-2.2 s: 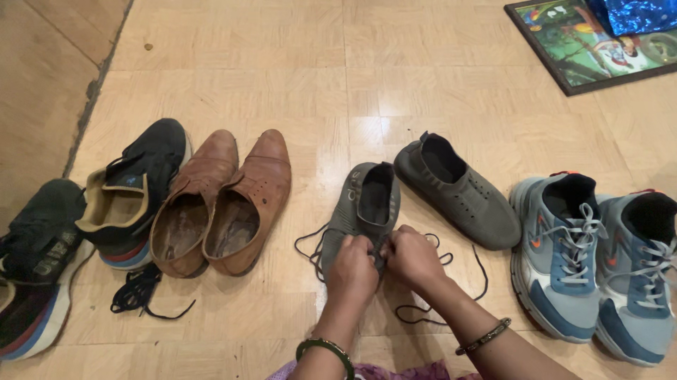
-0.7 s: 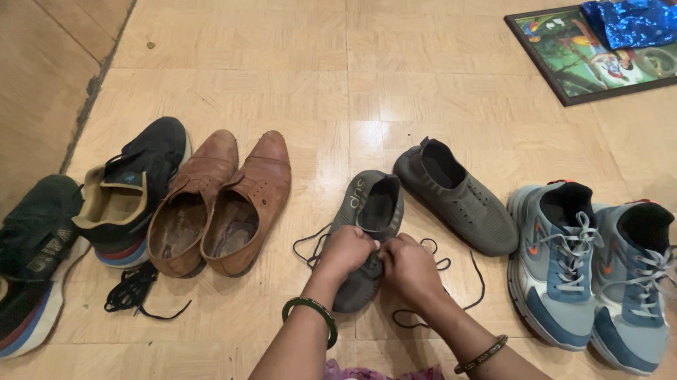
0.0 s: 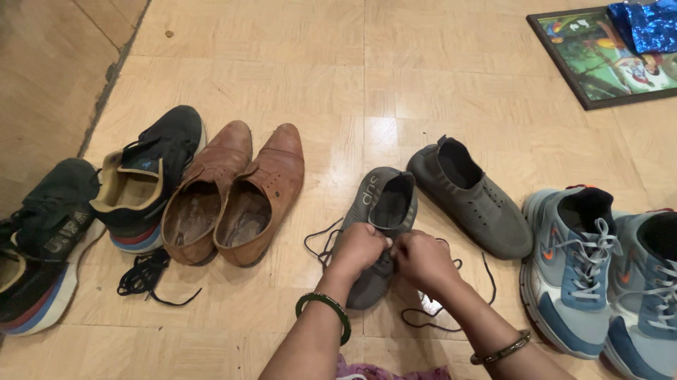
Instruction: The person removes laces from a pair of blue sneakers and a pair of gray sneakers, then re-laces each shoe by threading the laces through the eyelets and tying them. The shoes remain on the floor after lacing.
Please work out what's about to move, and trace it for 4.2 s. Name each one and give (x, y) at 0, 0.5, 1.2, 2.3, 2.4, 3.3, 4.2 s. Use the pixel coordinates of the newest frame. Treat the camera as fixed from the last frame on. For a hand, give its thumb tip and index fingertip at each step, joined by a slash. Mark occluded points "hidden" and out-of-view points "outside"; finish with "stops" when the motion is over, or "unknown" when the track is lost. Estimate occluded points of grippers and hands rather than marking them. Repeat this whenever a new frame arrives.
left hand: (388, 240)/(380, 244) (370, 254)/(376, 245) (371, 256)/(369, 257) (383, 260)/(374, 257) (383, 260)/(377, 258) (376, 250)/(374, 246) (379, 253)/(372, 251)

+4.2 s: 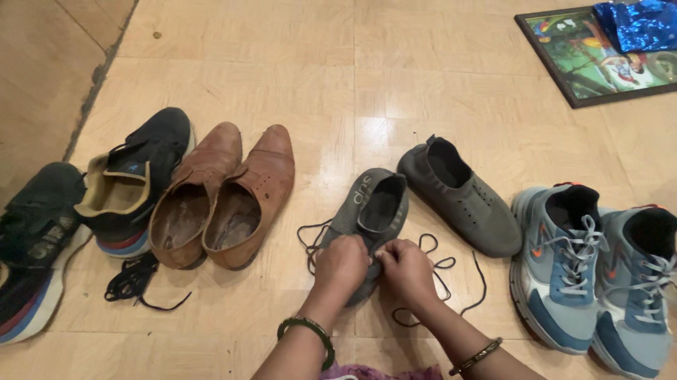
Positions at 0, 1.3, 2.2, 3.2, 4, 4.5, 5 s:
gray knit sneaker: (364, 233) (358, 232) (370, 245) (370, 239) (380, 256) (377, 263) (379, 266)
dark gray shoelace: (373, 260) (375, 262) (392, 257) (391, 241) (395, 259) (394, 269) (387, 273)
left hand: (368, 257)/(361, 255) (364, 261)/(360, 260) (390, 257)/(385, 259) (371, 219)/(381, 193) (386, 280)/(381, 263) (375, 276)/(370, 264) (358, 265)/(352, 256)
right hand: (380, 254)/(385, 254) (378, 271)/(378, 255) (395, 238)/(396, 208) (398, 221)/(391, 234) (417, 235)/(426, 226) (394, 304)/(418, 259) (393, 303)/(416, 265)

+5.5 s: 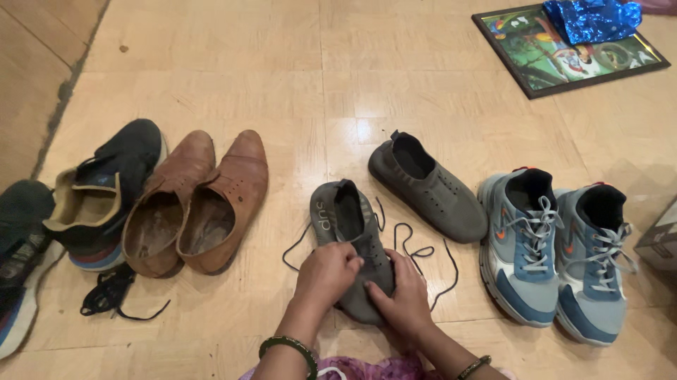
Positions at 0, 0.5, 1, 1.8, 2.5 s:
dark gray shoelace: (363, 258) (361, 250) (357, 253) (355, 240) (348, 237)
left hand: (362, 260)/(354, 260) (358, 222)/(356, 236) (338, 222)/(332, 232) (351, 232)/(347, 237) (352, 202)/(342, 191)
right hand: (370, 285)/(388, 251) (372, 285)/(389, 253) (371, 286)/(389, 252) (373, 292)/(377, 269) (369, 289)/(373, 267)

